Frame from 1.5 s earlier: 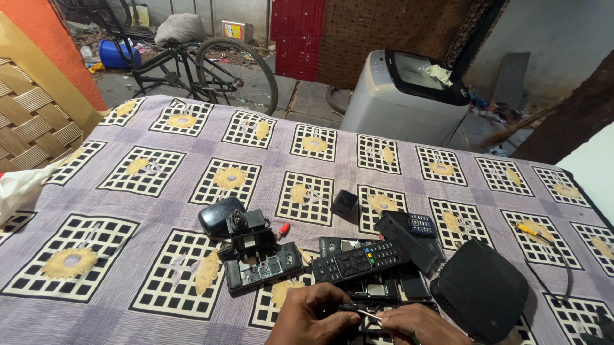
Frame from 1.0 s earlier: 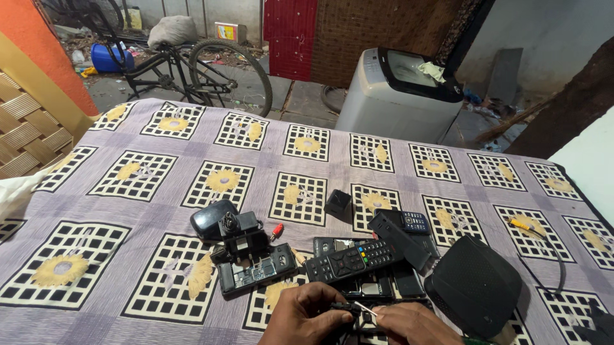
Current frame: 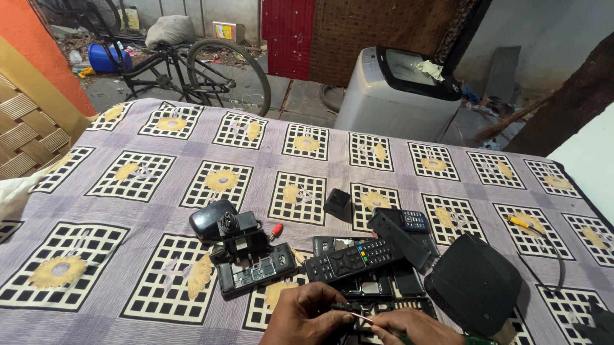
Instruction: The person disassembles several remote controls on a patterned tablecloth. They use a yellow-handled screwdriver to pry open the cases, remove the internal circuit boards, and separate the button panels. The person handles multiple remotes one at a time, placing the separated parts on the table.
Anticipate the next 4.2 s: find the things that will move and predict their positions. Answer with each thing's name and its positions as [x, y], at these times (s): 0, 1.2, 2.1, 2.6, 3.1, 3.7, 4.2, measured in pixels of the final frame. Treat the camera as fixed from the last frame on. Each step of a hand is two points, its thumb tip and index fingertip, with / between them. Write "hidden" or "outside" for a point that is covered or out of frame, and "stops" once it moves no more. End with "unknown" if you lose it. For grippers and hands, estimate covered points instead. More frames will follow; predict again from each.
small screwdriver with green handle: [368, 321] [369, 313] [374, 322] [375, 325] [371, 324] [387, 307] [386, 307]
black rubber remote keypad: [347, 320] [344, 320] [355, 327] [357, 331] [354, 331] [355, 315] [350, 318]
left hand: [347, 315]/[343, 306] [348, 316]/[350, 295] [347, 322]/[349, 308] [349, 325]/[348, 317] [348, 323]/[347, 314] [345, 316]/[348, 291] [342, 321]/[351, 296]
right hand: [377, 327]/[374, 315] [382, 334]/[392, 332] [387, 340]/[392, 337] [387, 342]/[395, 338] [388, 341]/[378, 324] [401, 313]/[398, 304] [399, 313]/[397, 303]

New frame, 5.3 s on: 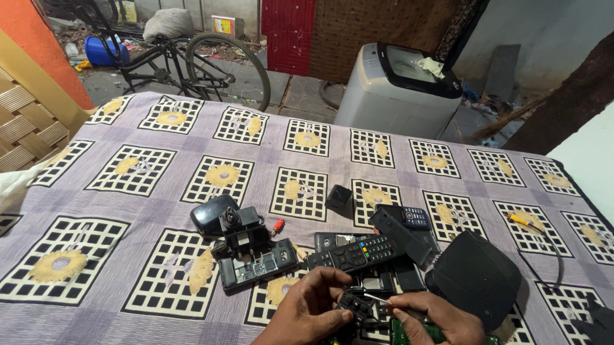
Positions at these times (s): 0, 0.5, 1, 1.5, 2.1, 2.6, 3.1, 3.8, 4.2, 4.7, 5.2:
small screwdriver with green handle: [386, 302] [379, 294] [372, 312] [375, 308] [374, 311] [391, 297] [370, 337] [390, 321] [372, 312] [370, 317] [370, 319]
black rubber remote keypad: [354, 310] [353, 312] [348, 314] [348, 317] [346, 321] [331, 324] [305, 327] [308, 334] [328, 326] stops
left hand: [349, 316]/[349, 286] [350, 319]/[350, 302] [356, 327]/[348, 295] [357, 326]/[348, 302] [357, 332]/[359, 313] [341, 305]/[340, 292] [316, 278]/[317, 268] [330, 303]/[335, 287] [340, 316]/[342, 302] [340, 321]/[342, 310] [342, 326]/[341, 314]
right hand: [400, 311]/[396, 300] [394, 310]/[384, 304] [379, 314]/[376, 304] [378, 317]/[379, 294] [389, 310]/[382, 295] [404, 300]/[392, 292] [371, 336]/[373, 342] [393, 319]/[390, 313] [395, 323]/[386, 311] [381, 333]/[376, 325] [384, 327]/[378, 319]

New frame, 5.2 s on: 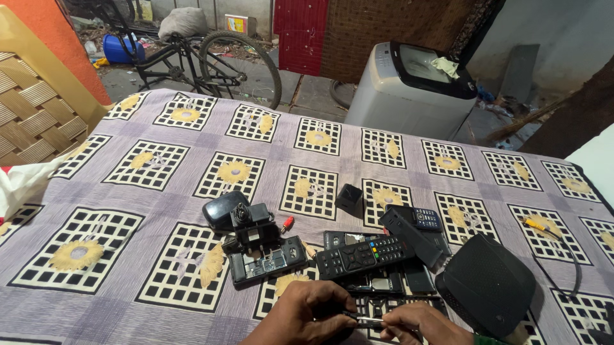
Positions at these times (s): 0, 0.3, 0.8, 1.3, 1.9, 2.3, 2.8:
small screwdriver with green handle: [377, 320] [376, 321] [374, 320] [374, 320] [372, 318] [370, 318] [382, 342]
black rubber remote keypad: [336, 324] [337, 324] [336, 324] [336, 323] [337, 323] [337, 326] [314, 332]
left hand: [351, 324]/[349, 313] [351, 325]/[350, 312] [349, 323]/[348, 313] [350, 326]/[350, 314] [350, 323]/[349, 311] [350, 325]/[350, 312] [334, 298]/[336, 281]
right hand: [391, 329]/[385, 320] [388, 330]/[381, 321] [393, 331]/[387, 316] [387, 331]/[382, 318] [387, 332]/[380, 318] [388, 332]/[378, 317] [386, 341]/[381, 338]

